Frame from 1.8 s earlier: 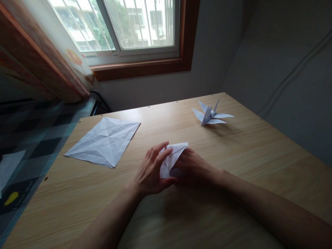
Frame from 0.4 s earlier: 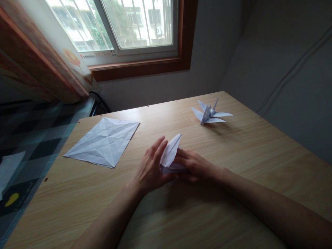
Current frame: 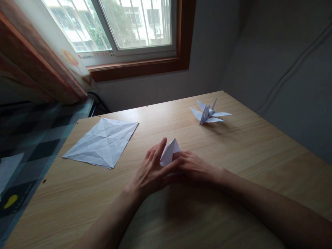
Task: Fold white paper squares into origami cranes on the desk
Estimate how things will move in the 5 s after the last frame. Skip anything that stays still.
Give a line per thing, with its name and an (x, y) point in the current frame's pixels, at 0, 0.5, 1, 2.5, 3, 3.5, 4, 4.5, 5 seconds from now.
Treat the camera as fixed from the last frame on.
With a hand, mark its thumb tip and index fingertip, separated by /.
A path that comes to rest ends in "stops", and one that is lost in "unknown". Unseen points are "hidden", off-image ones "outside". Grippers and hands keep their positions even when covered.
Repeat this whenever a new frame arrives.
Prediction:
partly folded white origami paper: (171, 153) (169, 159) (172, 159) (168, 170) (167, 166) (166, 164) (166, 162) (170, 155) (172, 150)
left hand: (175, 174)/(179, 160) (171, 168)/(164, 164) (173, 172)/(167, 165) (161, 188)/(173, 162) (172, 181)/(157, 174) (150, 166)/(146, 173) (156, 163)/(153, 169) (161, 158)/(165, 156) (181, 176)/(179, 161)
right hand: (174, 179)/(166, 169) (180, 169)/(176, 169) (179, 171)/(177, 168) (178, 177)/(177, 180) (178, 173)/(178, 174) (179, 170)/(182, 171) (178, 169)/(184, 171) (181, 161)/(183, 163) (183, 159)/(184, 163)

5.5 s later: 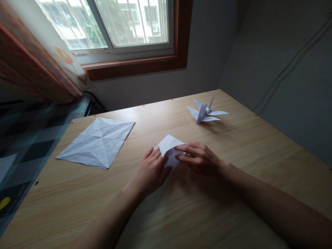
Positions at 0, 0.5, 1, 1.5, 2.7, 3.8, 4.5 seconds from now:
left hand: (168, 166)/(170, 159) (169, 169)/(176, 158) (173, 172)/(176, 158) (174, 174)/(179, 161) (175, 175)/(180, 168) stops
right hand: (183, 159)/(178, 160) (181, 157)/(179, 157) (177, 157)/(173, 156) (188, 154)/(187, 144) (181, 149)/(178, 149) (172, 134)/(173, 137) (180, 161)/(173, 139)

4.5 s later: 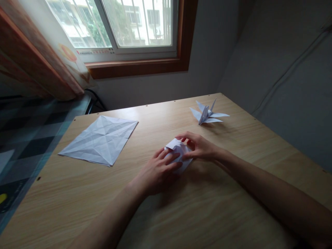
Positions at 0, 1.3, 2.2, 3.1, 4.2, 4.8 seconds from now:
partly folded white origami paper: (178, 153) (178, 160) (179, 167) (179, 167) (177, 152) (177, 155)
left hand: (178, 175)/(184, 166) (172, 159)/(174, 159) (165, 156)/(168, 153) (185, 193)/(173, 167) (162, 153)/(161, 148) (175, 166)/(174, 152)
right hand: (184, 160)/(177, 138) (182, 155)/(180, 158) (189, 155)/(183, 155) (180, 167)/(181, 151) (189, 153)/(187, 154) (181, 173)/(180, 157)

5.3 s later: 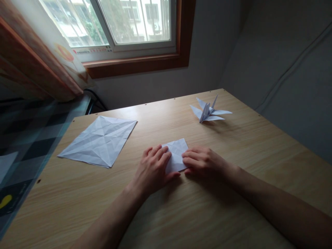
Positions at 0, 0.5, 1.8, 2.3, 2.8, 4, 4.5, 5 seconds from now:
left hand: (179, 172)/(172, 157) (176, 169)/(172, 162) (172, 164)/(173, 154) (169, 164)/(174, 154) (173, 170)/(175, 154) (179, 173)/(173, 147) (179, 179)/(170, 141) (177, 175)/(169, 162)
right hand: (184, 172)/(187, 165) (190, 162)/(191, 168) (186, 175)/(181, 173) (191, 157)/(184, 155) (195, 158)/(189, 162) (193, 157)/(179, 144) (186, 168)/(187, 164) (187, 165)/(185, 157)

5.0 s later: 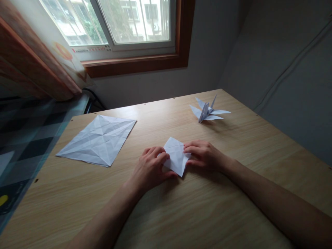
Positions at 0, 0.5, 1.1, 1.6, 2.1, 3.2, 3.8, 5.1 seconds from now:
partly folded white origami paper: (176, 156) (175, 154) (172, 152) (174, 151) (171, 154) (173, 154) (173, 153) (170, 152)
left hand: (176, 174)/(168, 162) (175, 168)/(168, 159) (160, 159)/(161, 161) (176, 175)/(168, 140) (174, 173)/(171, 141) (167, 165)/(168, 142) (169, 164)/(169, 142) (175, 171)/(167, 140)
right hand: (186, 164)/(184, 156) (188, 152)/(186, 157) (173, 170)/(168, 165) (182, 168)/(173, 164) (179, 177)/(167, 164) (178, 166)/(174, 165) (179, 167)/(176, 165) (177, 168)/(172, 167)

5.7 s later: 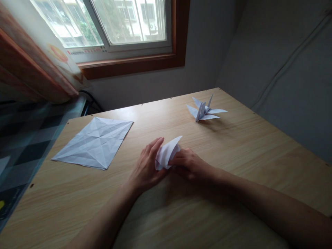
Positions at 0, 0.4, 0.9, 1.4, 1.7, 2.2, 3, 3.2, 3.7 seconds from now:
partly folded white origami paper: (168, 154) (166, 151) (167, 154) (168, 154) (172, 151) (169, 150) (170, 151) (174, 145) (174, 146)
left hand: (168, 166)/(165, 140) (168, 165)/(162, 140) (170, 167)/(171, 153) (178, 179)/(171, 171) (171, 169)/(167, 167) (167, 161)/(164, 164) (161, 152)/(154, 138) (167, 160)/(168, 158) (169, 163)/(173, 160)
right hand: (174, 171)/(168, 168) (172, 168)/(173, 169) (174, 171)/(170, 169) (174, 172)/(172, 172) (179, 161)/(179, 164) (180, 160)/(178, 161) (176, 176)/(167, 170) (175, 170)/(168, 165) (185, 156)/(181, 158)

